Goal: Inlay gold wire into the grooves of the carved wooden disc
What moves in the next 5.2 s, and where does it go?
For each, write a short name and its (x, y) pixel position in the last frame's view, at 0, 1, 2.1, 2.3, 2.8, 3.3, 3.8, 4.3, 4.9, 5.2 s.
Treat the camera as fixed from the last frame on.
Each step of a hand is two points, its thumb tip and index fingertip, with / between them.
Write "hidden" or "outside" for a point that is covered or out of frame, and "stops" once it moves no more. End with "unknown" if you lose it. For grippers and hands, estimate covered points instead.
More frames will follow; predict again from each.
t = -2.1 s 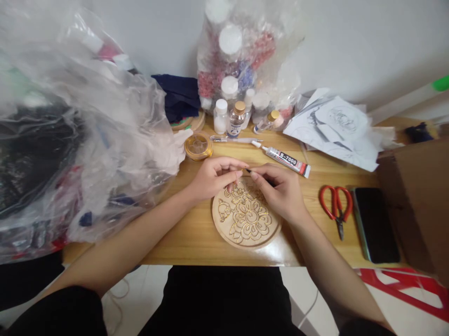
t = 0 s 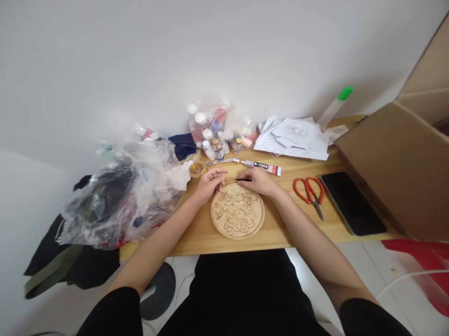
black tweezers: (243, 179) (247, 170) (246, 172) (245, 174) stops
left hand: (229, 176)/(226, 173) (236, 171)/(239, 170) (231, 182)/(239, 172) (229, 183)/(238, 174) (232, 180)/(234, 181) stops
right hand: (239, 183)/(241, 186) (235, 175)/(235, 177) (237, 175)/(237, 177) (236, 176)/(237, 179) (236, 176)/(234, 176) (235, 179)/(233, 177) (237, 178)/(234, 175) (235, 178)/(233, 175) (236, 177)/(235, 176) (238, 176)/(235, 176)

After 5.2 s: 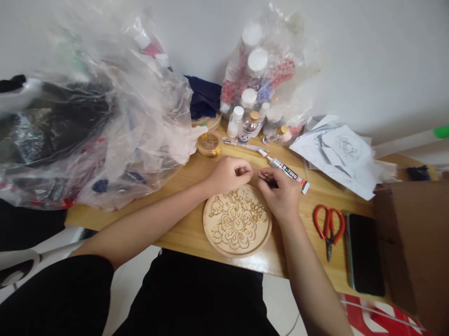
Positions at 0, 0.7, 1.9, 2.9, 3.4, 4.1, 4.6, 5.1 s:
black tweezers: (269, 181) (264, 181) (266, 180) (283, 176) (266, 175) stops
left hand: (250, 174)/(251, 179) (250, 175)/(251, 179) (250, 174)/(250, 179) (254, 164)/(253, 169) (258, 165)/(256, 165) (259, 166)/(258, 166) (260, 168)/(259, 166) (259, 170)/(258, 167)
right hand: (261, 177)/(257, 174) (255, 178)/(253, 175) (259, 178)/(257, 173) (270, 168)/(268, 166) (257, 172)/(249, 170) stops

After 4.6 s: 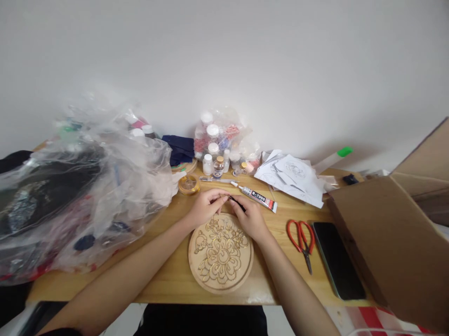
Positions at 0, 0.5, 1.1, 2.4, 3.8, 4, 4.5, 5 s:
black tweezers: (238, 203) (238, 204) (238, 202) (268, 236) (241, 220) (243, 219) (249, 217) (247, 219)
carved wooden disc: (221, 253) (221, 253) (221, 253) (221, 253) (221, 253) (223, 249) (228, 251) (230, 244)
left hand: (230, 198)/(231, 196) (231, 199)/(231, 197) (229, 195)/(225, 196) outside (208, 223)/(219, 219) (206, 223)/(217, 220) stops
right hand: (230, 201)/(224, 200) (232, 201)/(224, 199) (232, 201)/(227, 200) (255, 236)/(254, 231) (235, 220)/(230, 215) (235, 218)/(230, 215) (238, 217)/(236, 213) (238, 219)/(235, 215)

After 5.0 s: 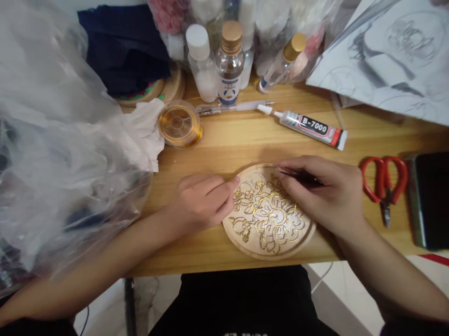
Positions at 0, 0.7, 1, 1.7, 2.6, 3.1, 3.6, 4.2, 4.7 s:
black tweezers: (300, 175) (277, 194) (276, 194) (277, 193) (271, 195) (270, 195) (271, 196) (295, 184) (330, 152)
left hand: (230, 189)/(238, 183) (229, 192)/(238, 187) (230, 193)/(239, 186) (229, 193)/(239, 185) (228, 196)/(239, 190) (233, 200)/(242, 194) (232, 200)/(241, 195) (233, 199)/(238, 196) (230, 195)/(241, 191)
right hand: (280, 175)/(274, 170) (267, 191)/(253, 187) (268, 191)/(253, 189) (267, 191)/(252, 189) (264, 192)/(255, 190) (261, 194)/(255, 188) (262, 194)/(256, 189) (269, 185)/(265, 183) (338, 129)/(311, 133)

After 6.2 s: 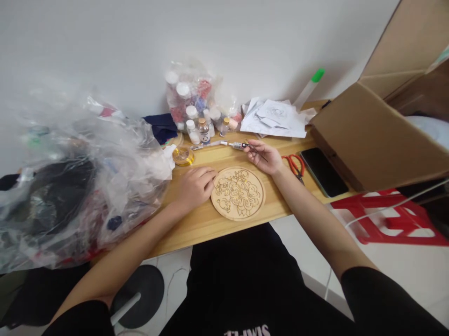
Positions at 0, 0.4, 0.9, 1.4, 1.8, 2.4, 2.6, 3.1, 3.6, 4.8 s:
black tweezers: (251, 148) (256, 145) (252, 151) (236, 167) (234, 168) (233, 168) (234, 168) (234, 168) (237, 163) (235, 168)
left hand: (212, 178)/(218, 175) (213, 186)/(221, 183) stops
right hand: (253, 149)/(249, 142) (249, 150)/(245, 142) (243, 154)/(239, 151) (227, 176)/(224, 174) (226, 176)/(222, 174) (224, 176)/(222, 174) (224, 176)/(222, 174) (224, 176)/(223, 175) (226, 170)/(226, 169) (225, 175)/(223, 173)

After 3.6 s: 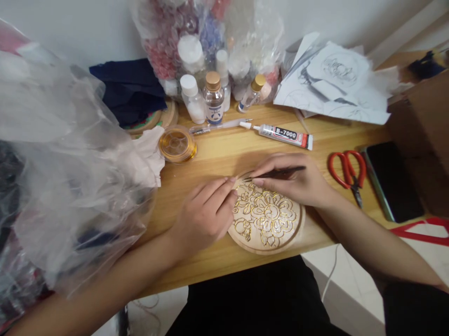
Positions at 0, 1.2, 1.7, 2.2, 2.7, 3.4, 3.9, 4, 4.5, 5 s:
black tweezers: (275, 174) (269, 181) (275, 167) (298, 165) (313, 156) (304, 182) (289, 184) (293, 185) (345, 172) (374, 178)
carved wooden disc: (265, 211) (265, 211) (265, 211) (265, 211) (269, 212) (281, 210) (281, 211) (281, 210) (282, 208) (286, 210)
left hand: (230, 203)/(238, 195) (229, 204)/(238, 193) (232, 208)/(242, 196) (246, 219)/(246, 189) (259, 261)/(254, 191) (281, 257)/(258, 190) (282, 255)/(261, 191) (281, 254)/(260, 190) (276, 252)/(260, 191) (273, 251)/(263, 193)
right hand: (253, 184)/(251, 180) (250, 191)/(246, 186) (259, 179)/(256, 174) (286, 180)/(277, 174) (304, 170)/(285, 165) (286, 193)/(277, 184) (271, 191)/(265, 188) (275, 192)/(268, 189) (323, 174)/(319, 167) (360, 184)/(350, 175)

